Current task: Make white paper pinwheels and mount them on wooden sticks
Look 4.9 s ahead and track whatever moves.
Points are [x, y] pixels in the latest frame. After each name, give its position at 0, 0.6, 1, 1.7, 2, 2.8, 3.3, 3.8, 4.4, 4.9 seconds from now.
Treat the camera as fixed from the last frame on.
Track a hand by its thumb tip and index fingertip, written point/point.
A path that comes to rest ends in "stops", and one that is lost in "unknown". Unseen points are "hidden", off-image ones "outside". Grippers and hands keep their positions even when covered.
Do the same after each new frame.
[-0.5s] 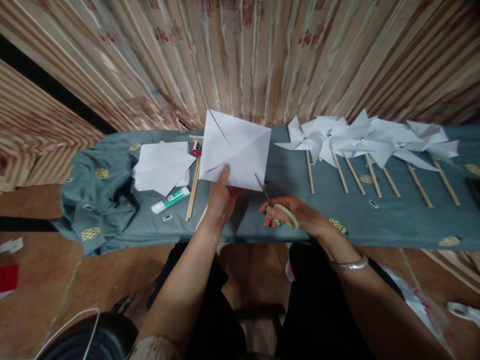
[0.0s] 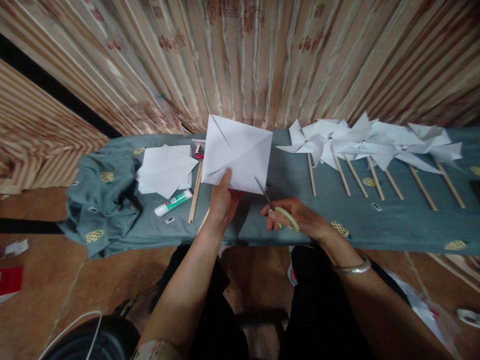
white paper square with diagonal slits: [237, 156] [234, 155] [233, 155] [241, 159] [240, 159] [239, 158] [244, 162] stops
left hand: [231, 167]/[230, 159] [228, 168]/[229, 162] [228, 168]/[228, 162] [234, 172]/[234, 162] [235, 170]/[233, 162] [233, 170]/[232, 162] [239, 172]/[237, 164] [239, 172]/[238, 166] stops

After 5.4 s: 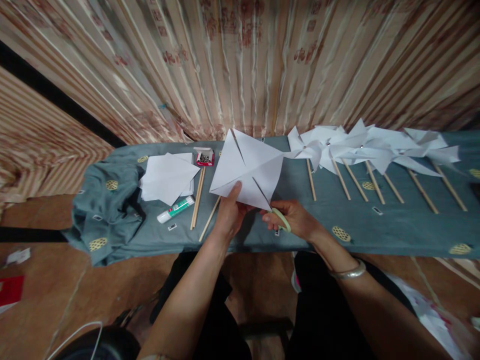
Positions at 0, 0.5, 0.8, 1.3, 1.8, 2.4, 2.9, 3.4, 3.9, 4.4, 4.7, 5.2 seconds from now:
white paper square with diagonal slits: [247, 170] [245, 171] [229, 168] [262, 201] [269, 175] [227, 164] [238, 169] stops
scissors with light green handles: [271, 208] [269, 211] [283, 221] [302, 191] [303, 185] [278, 214] [274, 212] stops
left hand: [244, 180]/[241, 173] [238, 180]/[236, 171] [220, 176]/[218, 168] [251, 198]/[249, 192] [264, 194]/[267, 191] [233, 174]/[214, 157] [242, 178]/[225, 160] stops
right hand: [259, 220]/[264, 222] [258, 224]/[263, 226] [277, 234]/[276, 232] [285, 202]/[290, 190] [282, 189]/[289, 182] [269, 224]/[268, 225] [266, 222]/[266, 227] [265, 222]/[265, 225] [264, 224]/[266, 226] [264, 225]/[267, 228] stops

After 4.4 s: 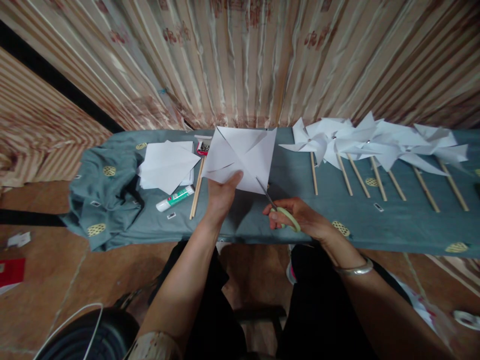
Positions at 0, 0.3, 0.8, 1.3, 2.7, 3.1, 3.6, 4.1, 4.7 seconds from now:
white paper square with diagonal slits: [240, 159] [239, 158] [238, 158] [243, 161] [252, 168] [252, 168] [252, 169] [251, 170] [244, 169]
left hand: [243, 171]/[226, 153] [243, 170]/[224, 151] [242, 171]/[227, 152] [247, 173]/[234, 156] [254, 179]/[243, 164] [254, 180]/[244, 166] [254, 180]/[244, 167] [254, 181]/[243, 167] [246, 177]/[236, 162]

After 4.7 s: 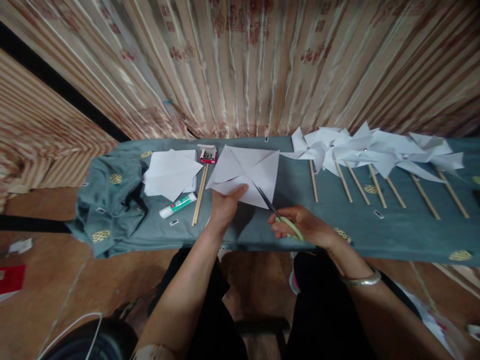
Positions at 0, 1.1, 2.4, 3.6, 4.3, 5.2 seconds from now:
white paper square with diagonal slits: [245, 176] [250, 192] stops
scissors with light green handles: [277, 213] [296, 192] [295, 194] [302, 193] stops
green and white glue stick: [178, 205] [178, 205] [177, 206] [268, 186] [271, 177] [261, 182]
white glue stick cap: [165, 212] [165, 212] [164, 213] [236, 202] hidden hidden
left hand: [248, 184]/[238, 170] [237, 201]/[215, 172] [173, 214]/[175, 205] [246, 203]/[245, 195] [237, 200]/[249, 193] [248, 204]/[253, 198]
right hand: [267, 229]/[272, 229] [295, 202]/[302, 188] [297, 196]/[302, 190] [265, 183]/[264, 186] [266, 175]/[267, 176] [254, 183]/[258, 180]

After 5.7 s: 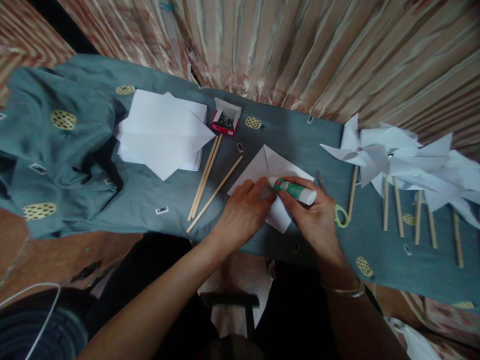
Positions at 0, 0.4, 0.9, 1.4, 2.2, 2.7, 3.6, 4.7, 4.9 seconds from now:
green and white glue stick: [293, 190] [294, 192] [294, 199] [290, 201] [287, 196] [292, 194] [289, 193] [307, 194] [333, 183]
right hand: [279, 191]/[282, 181] [282, 193]/[283, 180] [283, 202]/[281, 185] [280, 205]/[277, 189] [278, 200]/[274, 183] [282, 199]/[279, 181] [279, 197]/[276, 181] [293, 195]/[295, 183] [327, 181]/[324, 178]

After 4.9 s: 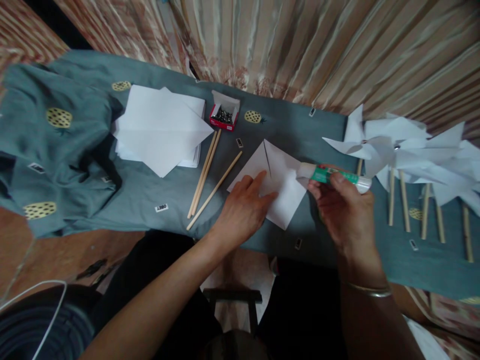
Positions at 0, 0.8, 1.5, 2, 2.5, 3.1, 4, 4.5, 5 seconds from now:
green and white glue stick: [335, 177] [293, 203] [284, 208] [248, 208] [167, 185] [162, 187] stops
white glue stick cap: hidden [253, 197] [257, 209] hidden hidden [140, 195] stops
left hand: [266, 205]/[275, 195] [253, 212]/[269, 179] [257, 216]/[273, 191] [239, 216]/[245, 198] [163, 194]/[166, 177] [264, 222]/[274, 209] [271, 209]/[271, 211] [267, 199]/[266, 204] [267, 198]/[265, 205]
right hand: [329, 175]/[326, 173] [296, 203]/[293, 195] [284, 210]/[277, 199] [260, 218]/[254, 207] [300, 228]/[287, 208] [291, 223]/[285, 205] [288, 205]/[283, 203] [288, 201]/[279, 192] [287, 203]/[272, 191]

